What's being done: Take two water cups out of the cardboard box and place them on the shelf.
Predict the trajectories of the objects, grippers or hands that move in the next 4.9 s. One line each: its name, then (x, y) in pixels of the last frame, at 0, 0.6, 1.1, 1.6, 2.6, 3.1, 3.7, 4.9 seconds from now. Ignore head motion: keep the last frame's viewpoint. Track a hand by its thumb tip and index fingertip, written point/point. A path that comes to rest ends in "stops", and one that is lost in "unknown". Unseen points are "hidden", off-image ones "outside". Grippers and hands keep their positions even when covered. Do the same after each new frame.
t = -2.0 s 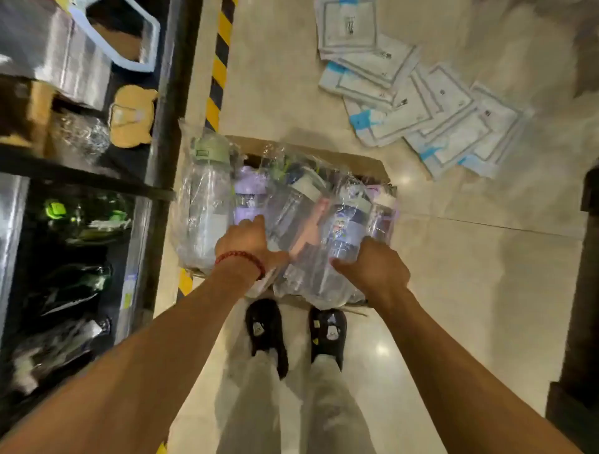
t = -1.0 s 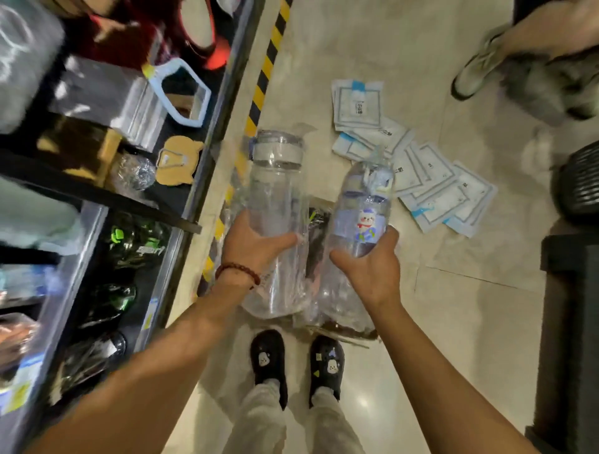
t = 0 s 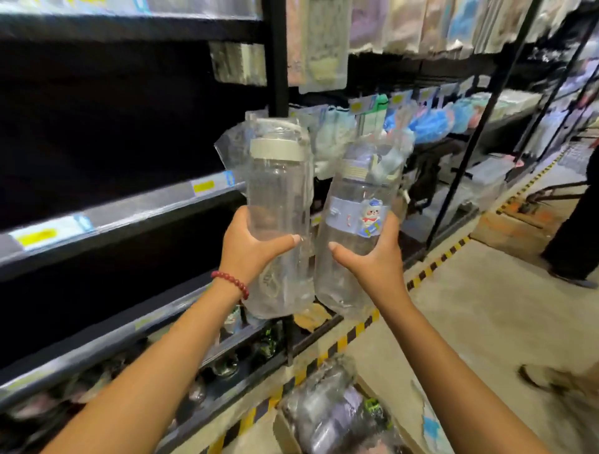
clear bottle with cream lid: (278, 217) outside hidden hidden outside outside outside outside
clear bottle with blue cartoon band: (354, 229) (38, 277) outside outside outside outside outside outside
left hand: (304, 239)/(272, 210) outside unknown
right hand: (330, 244)/(368, 209) (37, 313)/(75, 239) outside outside outside outside outside outside

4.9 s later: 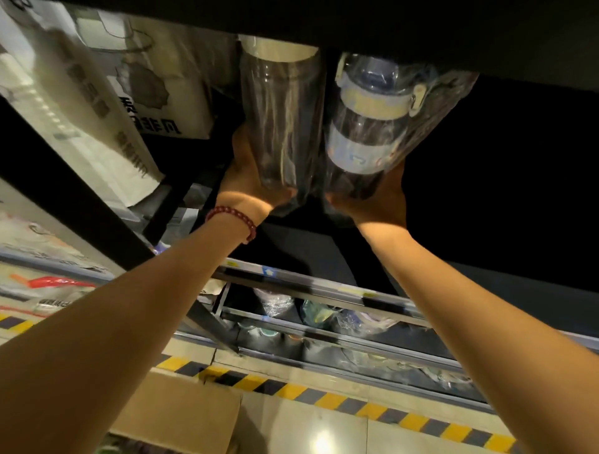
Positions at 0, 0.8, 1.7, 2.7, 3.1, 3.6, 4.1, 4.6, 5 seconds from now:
clear bottle with cream lid: (283, 117) (286, 142) stops
clear bottle with blue cartoon band: (367, 136) (355, 155) stops
left hand: (293, 184)/(244, 123) (289, 220)/(261, 165) unknown
right hand: (328, 191)/(386, 154) (384, 235)/(411, 192) unknown

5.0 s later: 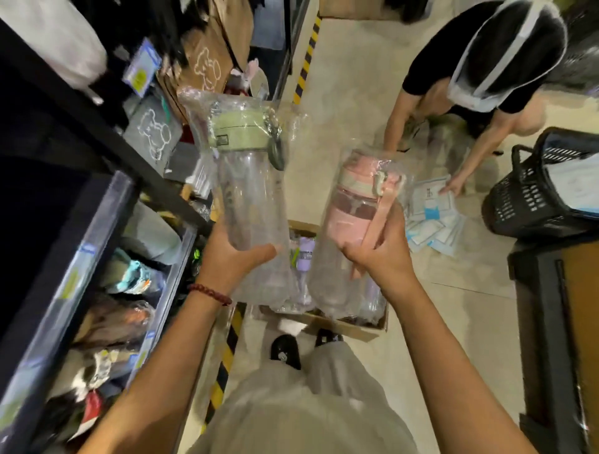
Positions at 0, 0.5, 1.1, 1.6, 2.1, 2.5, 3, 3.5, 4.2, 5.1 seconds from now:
clear bottle with green lid: (253, 204) (198, 291) outside hidden hidden hidden hidden hidden hidden hidden
clear bottle with pink lid and strap: (354, 229) (354, 278) outside outside outside outside outside outside outside outside
left hand: (280, 250)/(252, 215) (262, 359)/(198, 295) outside unknown
right hand: (341, 245)/(372, 197) (365, 327)/(358, 214) outside unknown

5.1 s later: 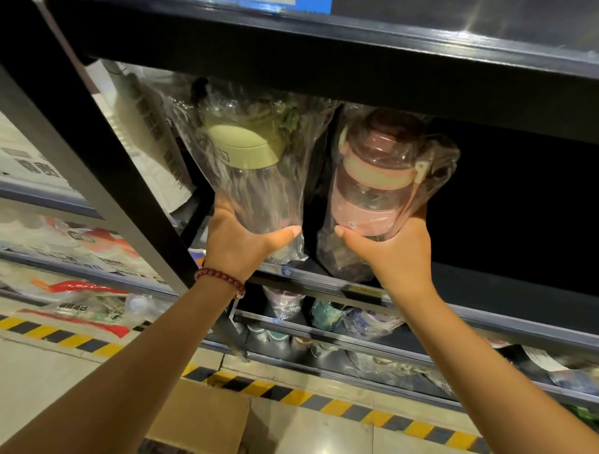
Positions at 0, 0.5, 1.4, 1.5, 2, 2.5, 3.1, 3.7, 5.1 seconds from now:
clear bottle with green lid: (259, 173) (271, 171) (270, 173) (271, 173) (265, 176) (265, 189) stops
clear bottle with pink lid and strap: (373, 195) (371, 193) (370, 193) (370, 193) (369, 195) (368, 213) stops
left hand: (297, 226)/(247, 189) (297, 223)/(264, 191) (296, 230)/(262, 200) (294, 227)/(264, 196) (296, 220)/(242, 177) (290, 236)/(230, 183) outside/(378, 329) unknown
right hand: (336, 223)/(364, 213) (347, 234)/(366, 212) (344, 240)/(358, 219) (344, 239)/(357, 218) (345, 238)/(374, 203) (360, 253)/(406, 208) outside unknown

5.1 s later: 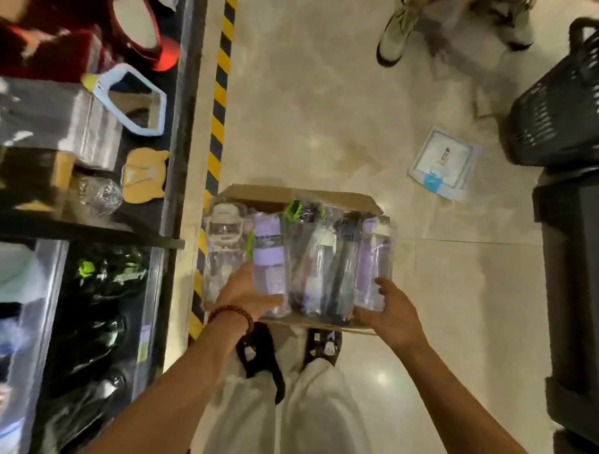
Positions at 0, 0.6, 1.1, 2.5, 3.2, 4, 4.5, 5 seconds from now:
bottle with purple lid and band: (269, 262) (268, 260) (213, 261) hidden hidden hidden hidden hidden
clear bottle with purple lettering: (373, 267) (373, 265) (333, 262) hidden hidden hidden hidden hidden
left hand: (285, 297)/(260, 264) (289, 270)/(257, 259) (242, 273)/(213, 258) unknown
right hand: (351, 311)/(370, 280) (349, 269)/(387, 252) (307, 278)/(349, 231) unknown

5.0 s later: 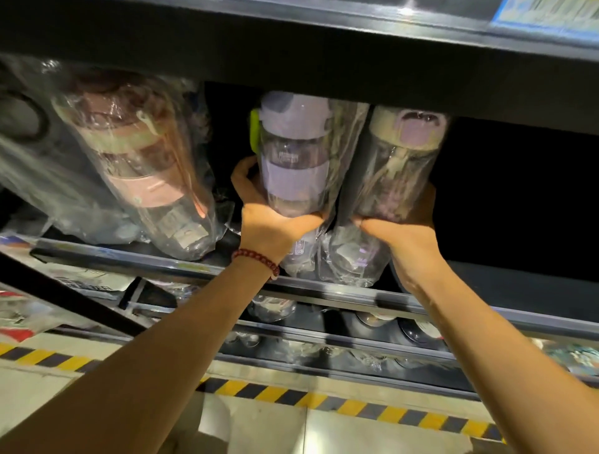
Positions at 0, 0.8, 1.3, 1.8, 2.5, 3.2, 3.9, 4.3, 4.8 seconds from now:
bottle with purple lid and band: (295, 183) (293, 184) (295, 179) (274, 157) (273, 147) (293, 173) (293, 173) hidden hidden
clear bottle with purple lettering: (386, 192) (403, 197) (401, 189) (368, 173) (364, 157) (370, 188) (370, 188) hidden hidden
left hand: (324, 202)/(301, 197) (322, 221)/(276, 221) (314, 234)/(277, 223) (292, 197)/(251, 162) (296, 185)/(260, 149) (341, 313)/(301, 234) outside unknown
right hand: (351, 223)/(358, 214) (367, 249)/(392, 246) (352, 222)/(369, 239) (337, 210)/(367, 177) (331, 189)/(363, 161) (413, 343)/(440, 272) unknown

